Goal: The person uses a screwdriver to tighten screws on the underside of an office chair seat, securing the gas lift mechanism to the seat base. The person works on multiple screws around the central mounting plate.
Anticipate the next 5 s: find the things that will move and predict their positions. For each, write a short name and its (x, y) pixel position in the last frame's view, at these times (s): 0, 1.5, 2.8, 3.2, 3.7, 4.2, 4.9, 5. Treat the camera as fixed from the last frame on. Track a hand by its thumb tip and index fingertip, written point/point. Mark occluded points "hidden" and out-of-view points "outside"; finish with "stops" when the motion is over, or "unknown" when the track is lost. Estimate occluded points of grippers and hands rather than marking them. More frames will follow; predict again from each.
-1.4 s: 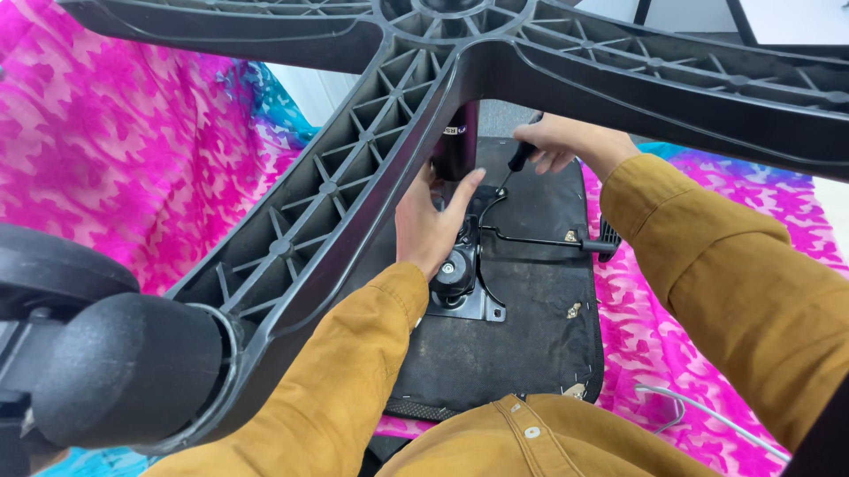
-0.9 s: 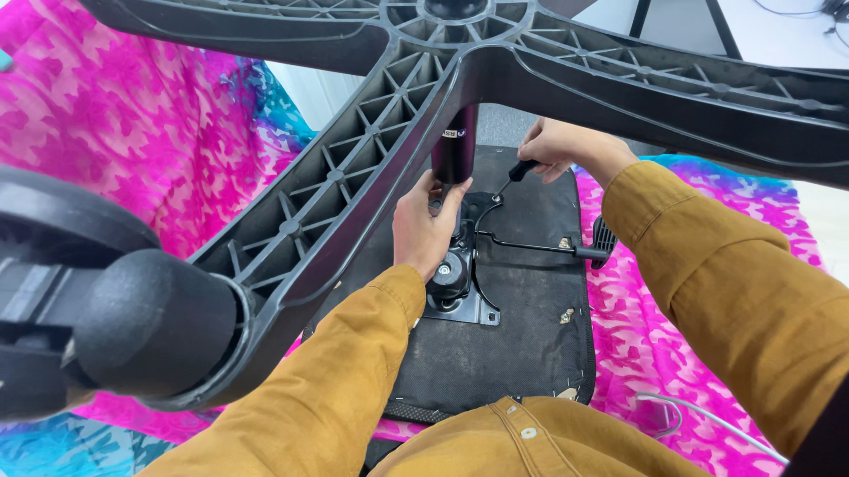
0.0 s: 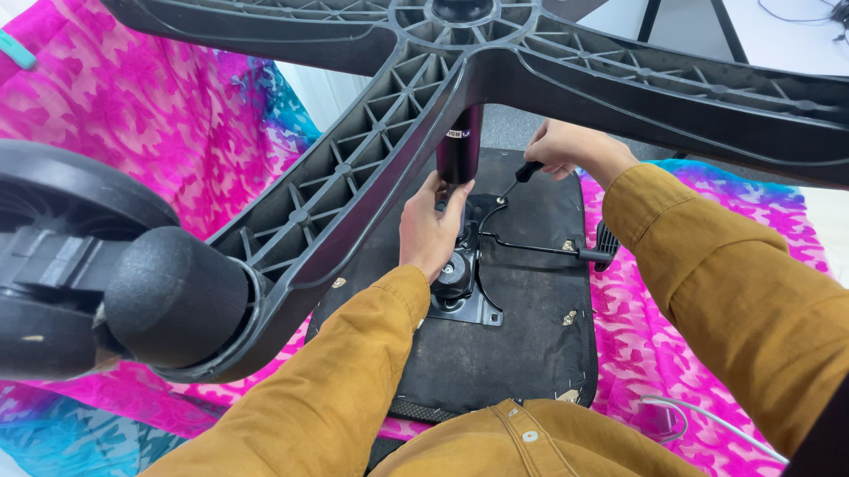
left hand: (470, 183)/(460, 179) (485, 218)/(466, 214) (504, 253)/(500, 251) (522, 257)/(501, 223) (528, 263)/(504, 223) (519, 259)/(494, 204) stops
right hand: (528, 155)/(529, 163) (512, 140)/(516, 109) (503, 136)/(513, 136) (524, 127)/(541, 146) (524, 149)/(543, 160) (525, 152)/(528, 151) (510, 129)/(518, 147) (514, 128)/(521, 138)

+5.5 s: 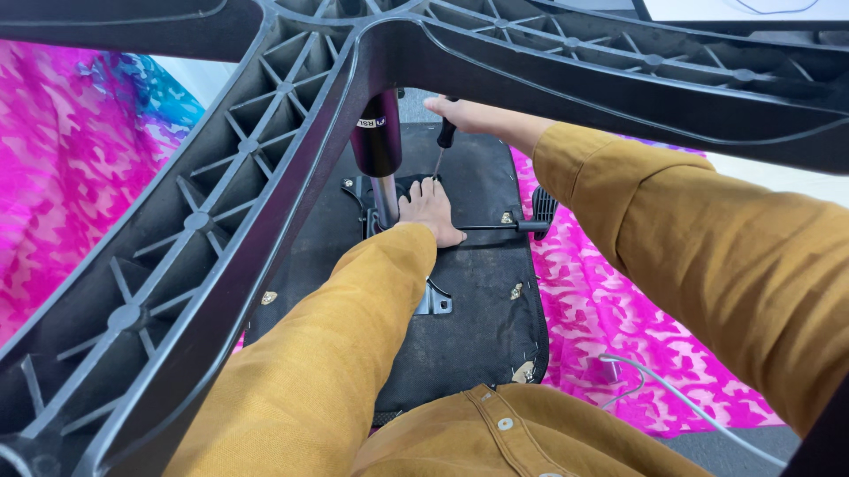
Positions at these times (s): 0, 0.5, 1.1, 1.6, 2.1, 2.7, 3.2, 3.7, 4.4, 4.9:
right hand: (426, 93)/(438, 105) (430, 94)/(453, 116) (435, 113)/(453, 125) (422, 113)/(437, 115) (404, 97)/(412, 102) (432, 102)/(454, 108) (436, 115)/(457, 118) (436, 119)/(455, 120) (431, 109)/(446, 130) (432, 119)/(438, 126)

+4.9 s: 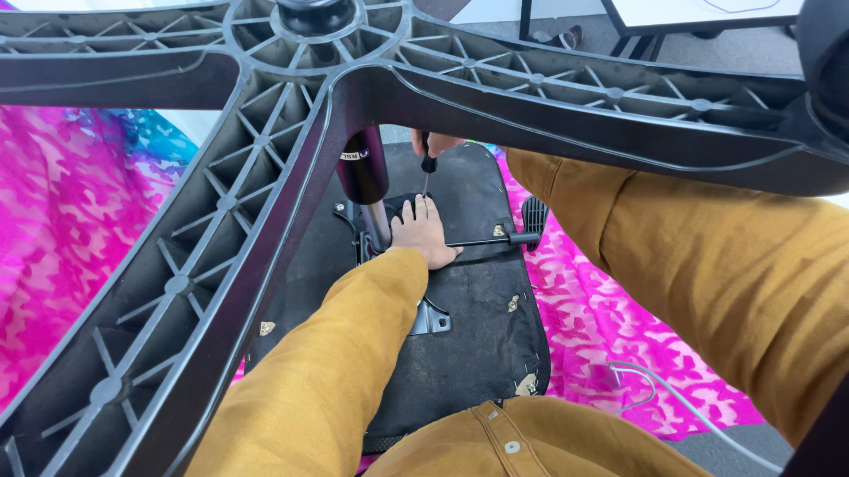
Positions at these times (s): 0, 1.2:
right hand: (418, 144)/(426, 149) (413, 128)/(411, 122)

